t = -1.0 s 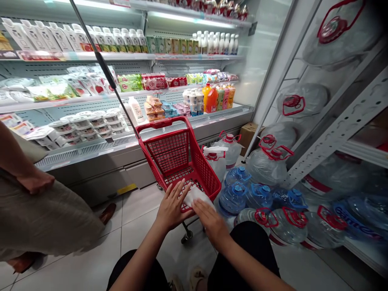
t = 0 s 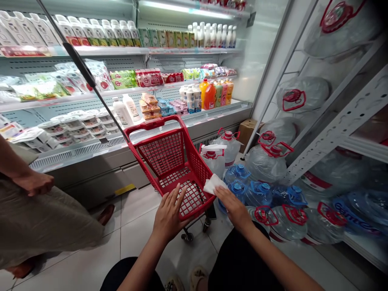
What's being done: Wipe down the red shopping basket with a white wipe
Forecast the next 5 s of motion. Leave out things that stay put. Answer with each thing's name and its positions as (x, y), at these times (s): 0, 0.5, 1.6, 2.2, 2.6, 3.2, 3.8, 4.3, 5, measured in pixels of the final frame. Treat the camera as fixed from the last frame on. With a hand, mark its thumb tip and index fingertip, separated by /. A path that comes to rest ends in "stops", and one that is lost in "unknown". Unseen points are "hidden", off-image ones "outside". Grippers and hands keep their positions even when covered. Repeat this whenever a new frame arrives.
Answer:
red wheeled shopping basket: (173, 168) (173, 168) (154, 177) (146, 181) (140, 185) (134, 190) stops
white wipe: (214, 185) (204, 197) (192, 209) (202, 183) (192, 189) (174, 185) (175, 181) (176, 175) (192, 170)
left hand: (191, 214)/(186, 188) (179, 219)/(179, 189) (184, 218)/(181, 194) (175, 199)/(170, 180) (166, 200)/(166, 188) (168, 201)/(167, 179) (173, 200)/(175, 176) (141, 205)/(139, 180) (140, 204)/(139, 178)
right hand: (230, 204)/(215, 191) (221, 216)/(204, 206) (207, 236)/(188, 220) (214, 205)/(201, 186) (209, 205)/(192, 194) (183, 205)/(167, 194) (180, 200)/(167, 185) (185, 194)/(171, 178) (202, 184)/(191, 171)

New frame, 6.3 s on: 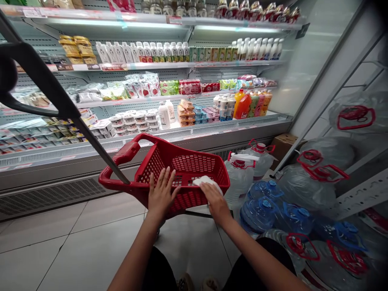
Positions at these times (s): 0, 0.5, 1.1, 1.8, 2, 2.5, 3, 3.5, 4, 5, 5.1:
red wheeled shopping basket: (171, 175) (167, 175) (172, 178) (177, 179) (176, 179) (173, 184) (169, 185) stops
white wipe: (205, 182) (206, 187) (198, 213) (202, 212) (202, 206) (189, 197) (190, 175) (177, 193) (210, 151) (185, 185) (186, 184)
left hand: (180, 187)/(178, 170) (184, 194)/(184, 179) (191, 200)/(185, 184) (202, 214)/(196, 193) (197, 224)/(193, 201) (176, 226)/(173, 202) (185, 232)/(180, 208) (182, 219)/(173, 197) (171, 220)/(173, 200) (191, 205)/(182, 186) (190, 206)/(182, 186)
right hand: (213, 201)/(200, 184) (226, 202)/(210, 186) (210, 228)/(197, 223) (213, 227)/(200, 222) (216, 216)/(203, 214) (201, 209)/(189, 207) (202, 181)/(190, 180) (191, 206)/(178, 202) (223, 164)/(209, 155) (193, 202)/(180, 195) (195, 199)/(183, 193)

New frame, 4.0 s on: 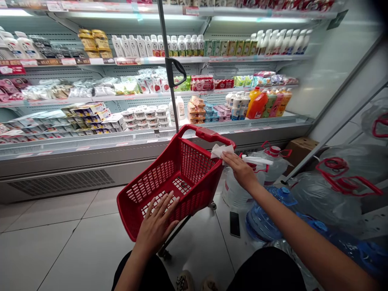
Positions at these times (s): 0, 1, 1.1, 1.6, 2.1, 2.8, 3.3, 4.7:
red wheeled shopping basket: (176, 182) (178, 183) (177, 183) (177, 183) (179, 181) (186, 177) (185, 177) (201, 172)
white wipe: (221, 151) (193, 184) (194, 183) (216, 163) (213, 164) (187, 193) (217, 155) (219, 198)
left hand: (177, 218)/(180, 199) (198, 206)/(190, 185) (197, 206)/(190, 185) (202, 207)/(193, 185) (179, 211)/(183, 194) (181, 222)/(177, 198) (181, 223)/(178, 201) (203, 219)/(197, 189)
right hand: (235, 166)/(221, 155) (200, 202)/(188, 194) (203, 199)/(190, 193) (225, 179)/(212, 168) (225, 175)/(212, 169) (203, 204)/(189, 200) (226, 169)/(214, 159) (237, 212)/(222, 205)

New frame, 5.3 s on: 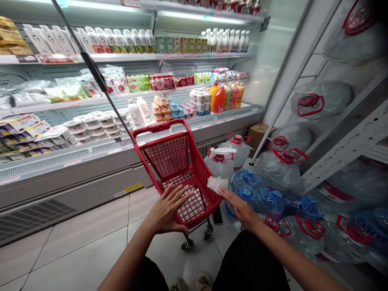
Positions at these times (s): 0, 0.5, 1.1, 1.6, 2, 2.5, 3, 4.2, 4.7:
red wheeled shopping basket: (178, 171) (174, 171) (166, 175) (166, 175) (162, 173) (167, 177) (162, 171) (161, 204) (154, 212)
white wipe: (216, 184) (220, 178) (223, 202) (225, 187) (225, 186) (219, 194) (217, 188) (224, 197) (212, 208)
left hand: (191, 235)/(194, 195) (205, 225)/(203, 192) (223, 233)/(227, 194) (202, 205)/(206, 181) (203, 202)/(206, 178) (202, 203)/(202, 176) (199, 194)/(198, 170) (197, 214)/(208, 190) (198, 222)/(211, 196)
right hand: (232, 203)/(220, 191) (230, 198)/(220, 185) (229, 223)/(220, 208) (234, 206)/(226, 192) (234, 204)/(225, 190) (229, 216)/(218, 199) (228, 213)/(215, 191) (232, 215)/(217, 196) (210, 222)/(198, 209)

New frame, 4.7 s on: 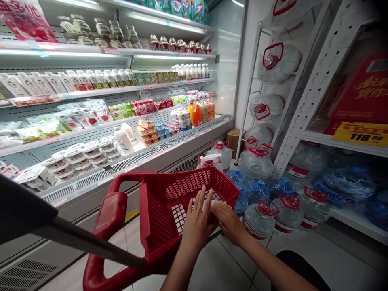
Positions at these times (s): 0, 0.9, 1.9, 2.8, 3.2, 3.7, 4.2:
red wheeled shopping basket: (169, 220) (153, 216) (160, 233) (164, 213) stops
white wipe: (216, 204) (199, 202) (195, 219) (194, 196) (182, 205) (185, 204) (208, 182)
left hand: (207, 219)/(213, 191) (186, 216)/(191, 194) (187, 226)/(193, 200) (181, 218)/(182, 193) (173, 217)/(177, 192) (173, 212)/(180, 193) (176, 215)/(180, 191)
right hand: (217, 216)/(205, 208) (211, 215)/(196, 205) (208, 237)/(192, 226) (212, 208)/(197, 198) (196, 222)/(182, 211) (188, 222)/(176, 209) (218, 197)/(209, 185)

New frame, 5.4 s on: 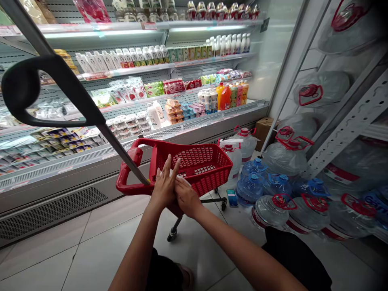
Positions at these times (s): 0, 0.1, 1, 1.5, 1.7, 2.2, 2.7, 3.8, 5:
red wheeled shopping basket: (180, 171) (181, 171) (174, 165) (172, 166) (172, 165) (172, 167) (174, 170) (189, 171) (185, 172)
white wipe: (180, 178) (181, 177) (216, 169) (210, 180) (212, 172) (199, 200) (213, 182) (201, 185) (200, 164)
left hand: (175, 183)/(180, 159) (176, 184)/(180, 161) (188, 176)/(184, 165) (188, 183)/(182, 173) (185, 185)/(181, 175) (188, 187)/(180, 176) (190, 193)/(185, 177) (184, 192)/(177, 179) (207, 200)/(209, 185)
right hand: (178, 190)/(168, 178) (179, 191)/(169, 179) (226, 180)/(217, 170) (228, 184)/(213, 180) (227, 177)/(214, 173) (208, 211)/(193, 206) (225, 188)/(213, 184) (217, 192)/(204, 189) (214, 166)/(203, 164)

